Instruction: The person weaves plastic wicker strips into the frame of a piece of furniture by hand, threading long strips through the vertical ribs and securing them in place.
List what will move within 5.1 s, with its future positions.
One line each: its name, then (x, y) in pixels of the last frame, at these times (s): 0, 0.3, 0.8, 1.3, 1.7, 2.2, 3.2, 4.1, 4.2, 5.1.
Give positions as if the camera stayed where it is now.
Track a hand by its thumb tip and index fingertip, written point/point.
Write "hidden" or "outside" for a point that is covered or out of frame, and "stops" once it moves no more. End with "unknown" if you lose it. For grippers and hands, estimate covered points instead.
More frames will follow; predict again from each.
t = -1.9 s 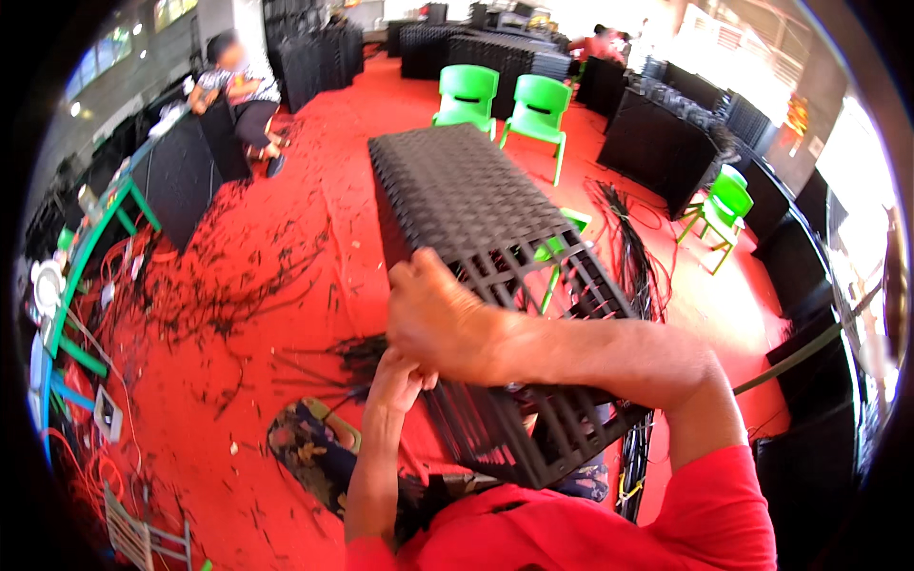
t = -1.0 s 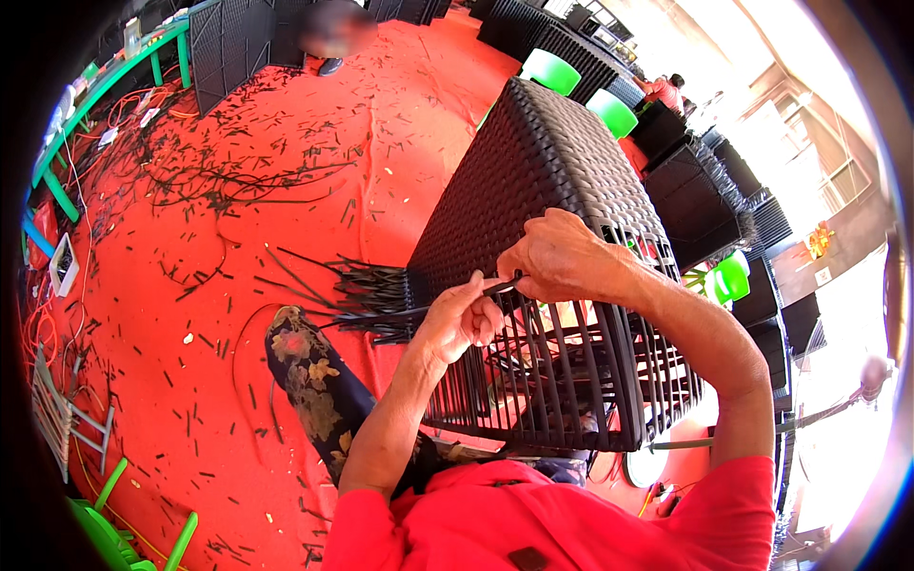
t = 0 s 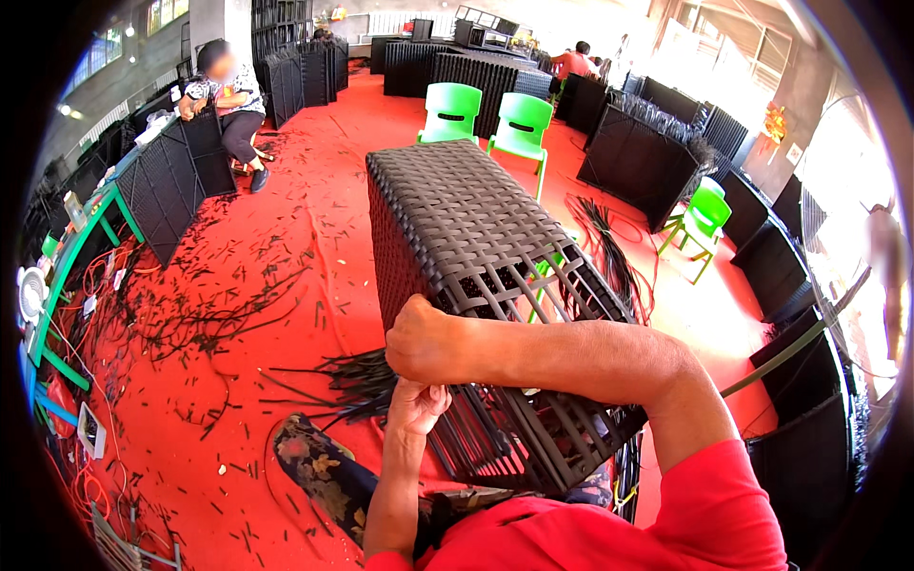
black woven wicker furniture frame: (486, 297) (484, 296) (485, 297) (487, 315) (464, 321) (462, 320) (476, 309) (482, 298) (482, 298) hidden
left hand: (426, 371)/(431, 375) (429, 376)/(434, 379) (424, 373)/(425, 378) (426, 366)/(431, 372) (424, 356)/(430, 364) (406, 351)/(422, 360) (444, 367)/(453, 351) (436, 371)/(437, 383) stops
right hand: (417, 368)/(417, 356) (422, 369)/(422, 360) (423, 370)/(423, 361) (430, 346)/(433, 341) (418, 331)/(424, 328) (437, 344)/(441, 338) (454, 352)/(449, 343) (407, 367)/(400, 360) (402, 368)/(394, 360) unknown

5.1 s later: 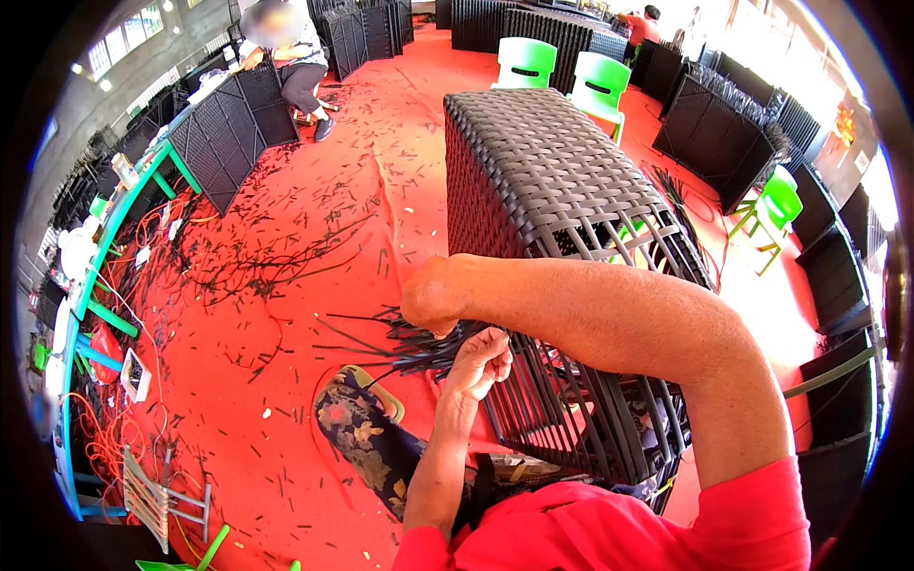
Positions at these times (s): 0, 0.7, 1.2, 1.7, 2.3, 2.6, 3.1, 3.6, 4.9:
black woven wicker furniture frame: hidden hidden (551, 279) (549, 277) (557, 265) (556, 269) (563, 271) (567, 276) (575, 276)
long black plastic wicker strip: (446, 353) (442, 348) (440, 355) (436, 354) (465, 343) (467, 341) (479, 336) (467, 339) (480, 335)
left hand: (499, 335)/(497, 347) (488, 328)/(487, 339) (487, 317)/(490, 327) (481, 317)/(489, 324) (510, 326)/(525, 327) (510, 323)/(522, 329) (526, 330)/(540, 317) (513, 331)/(515, 340) (527, 331)/(535, 338)

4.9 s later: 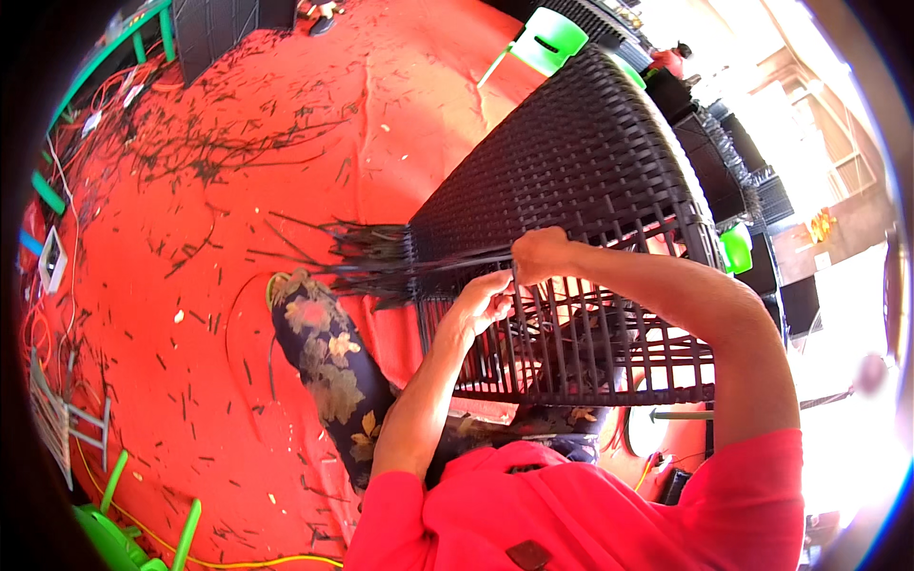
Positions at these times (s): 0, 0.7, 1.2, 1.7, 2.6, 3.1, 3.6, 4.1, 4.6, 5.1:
black woven wicker furniture frame: (571, 236) (646, 232) (652, 232) (637, 235) (653, 236) (651, 228) (653, 229) (655, 233) (659, 232) (680, 243)
long black plastic wicker strip: (457, 267) (436, 278) (397, 287) (334, 305) (259, 328) (341, 285) (337, 289) (337, 286) (262, 262) (317, 256)
left hand: (507, 275)/(513, 285) (485, 284)/(484, 290) (443, 289)/(442, 296) (429, 286)/(426, 291) (192, 353)/(188, 361) (383, 313)/(368, 296) (409, 304)/(407, 291) (400, 283)/(400, 274) (182, 273)/(182, 282) (306, 308)/(289, 284)
right hand: (527, 275)/(531, 267) (598, 261)/(583, 213) (632, 266)/(639, 203) (622, 250)/(611, 187) (636, 262)/(639, 209) (627, 258)/(629, 203) (627, 258)/(627, 198) (628, 257)/(630, 200) (632, 258)/(629, 200) (683, 249)/(654, 189)

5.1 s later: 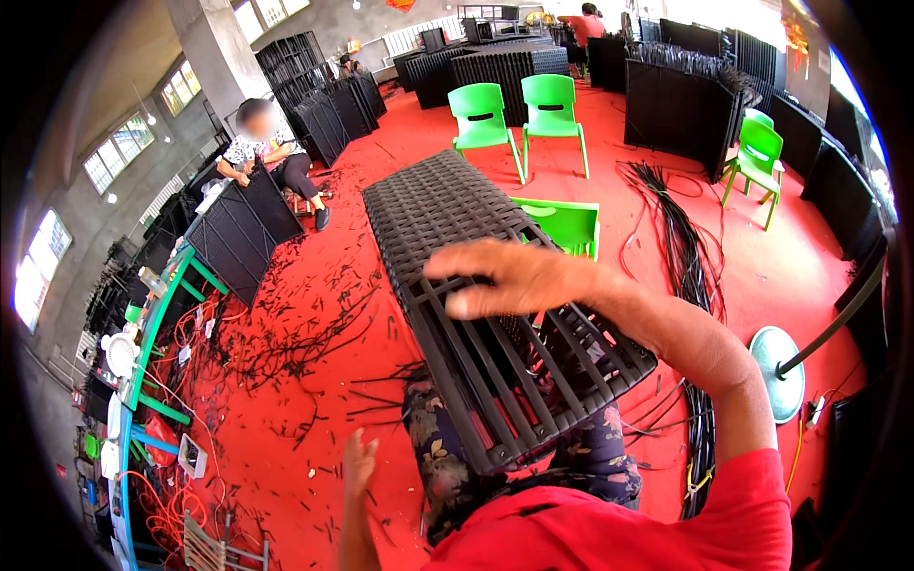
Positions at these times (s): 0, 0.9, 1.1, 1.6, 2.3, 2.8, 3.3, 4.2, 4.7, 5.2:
black woven wicker furniture frame: (486, 293) (469, 307) (470, 305) (475, 307) (485, 313) (493, 298) (488, 315) (478, 314) (491, 283) (522, 259)
left hand: (374, 442)/(359, 430) (431, 467)/(395, 399) (445, 461)/(407, 394) (397, 434)/(388, 397) (437, 399)/(430, 384) (451, 392)/(445, 379) (456, 399)/(450, 386) (437, 399)/(433, 388) (440, 307)/(441, 287) (491, 272)/(502, 253)
right hand: (459, 310)/(436, 273) (604, 315)/(565, 296) (612, 294)/(580, 285) (601, 157)/(585, 153) (551, 297)/(540, 273) (555, 319)/(549, 285) (565, 284)/(553, 275) (557, 265)/(549, 254) (535, 290)/(529, 275) (520, 282)/(518, 281)

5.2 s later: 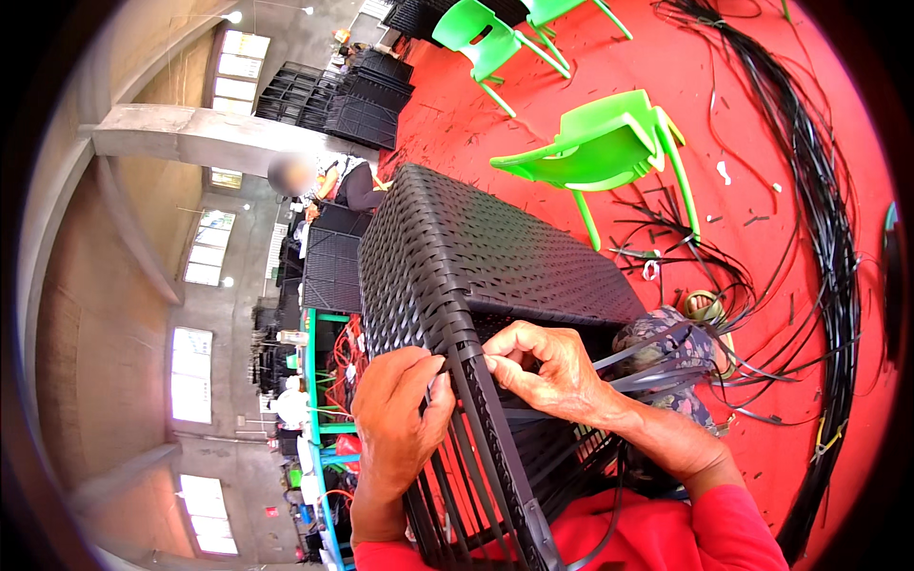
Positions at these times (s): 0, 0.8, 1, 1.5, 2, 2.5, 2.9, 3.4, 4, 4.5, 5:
black woven wicker furniture frame: (471, 350) (475, 332) (475, 331) (460, 345) (452, 367) (447, 383) (455, 380) (458, 385) (460, 385) (476, 375) (493, 374)
left hand: (440, 379)/(437, 361) (433, 369)/(439, 346) (438, 366)/(441, 340) (442, 361)/(444, 343) (450, 360)/(447, 351) (428, 380)/(416, 358) (432, 379)/(417, 365) (416, 393)/(403, 375) (406, 394)/(396, 380) (445, 390)/(427, 372) (471, 390)/(457, 371)
right hand: (491, 362)/(493, 356) (492, 361)/(491, 343) (488, 353)/(478, 323) (494, 305)/(477, 345) (462, 308)/(458, 346) (458, 298)/(468, 336) (463, 292)/(472, 331) (467, 289)/(479, 314) (473, 289)/(485, 304) (486, 255)/(493, 286) (485, 249)/(516, 308)

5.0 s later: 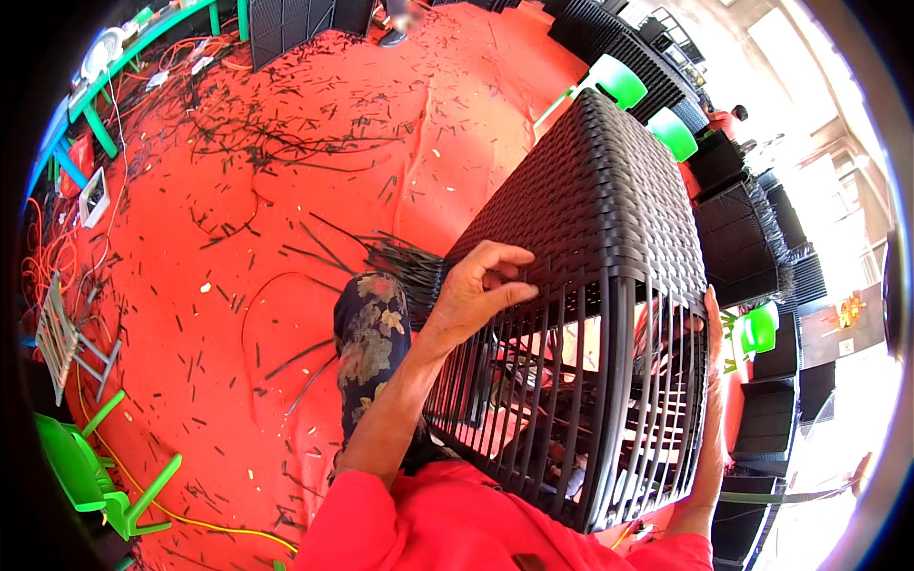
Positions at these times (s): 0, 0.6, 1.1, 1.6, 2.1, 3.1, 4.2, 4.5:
black woven wicker furniture frame: (578, 307) (570, 309) (571, 315) (571, 314) (603, 304) (638, 309) (648, 290) (628, 289)
left hand: (536, 295)/(533, 262) (541, 307)/(543, 276) (520, 314)/(520, 283) (499, 315)/(498, 287) (486, 302)/(482, 276) (691, 293)/(696, 267) (677, 326)/(693, 319) (671, 330)/(693, 319)
right hand: (713, 286)/(701, 321) (714, 284)/(676, 292) (718, 287)/(710, 323) (720, 287)/(706, 320) (700, 281)/(683, 290) (671, 260)/(640, 267) (662, 331)/(643, 325) (638, 328)/(627, 319)

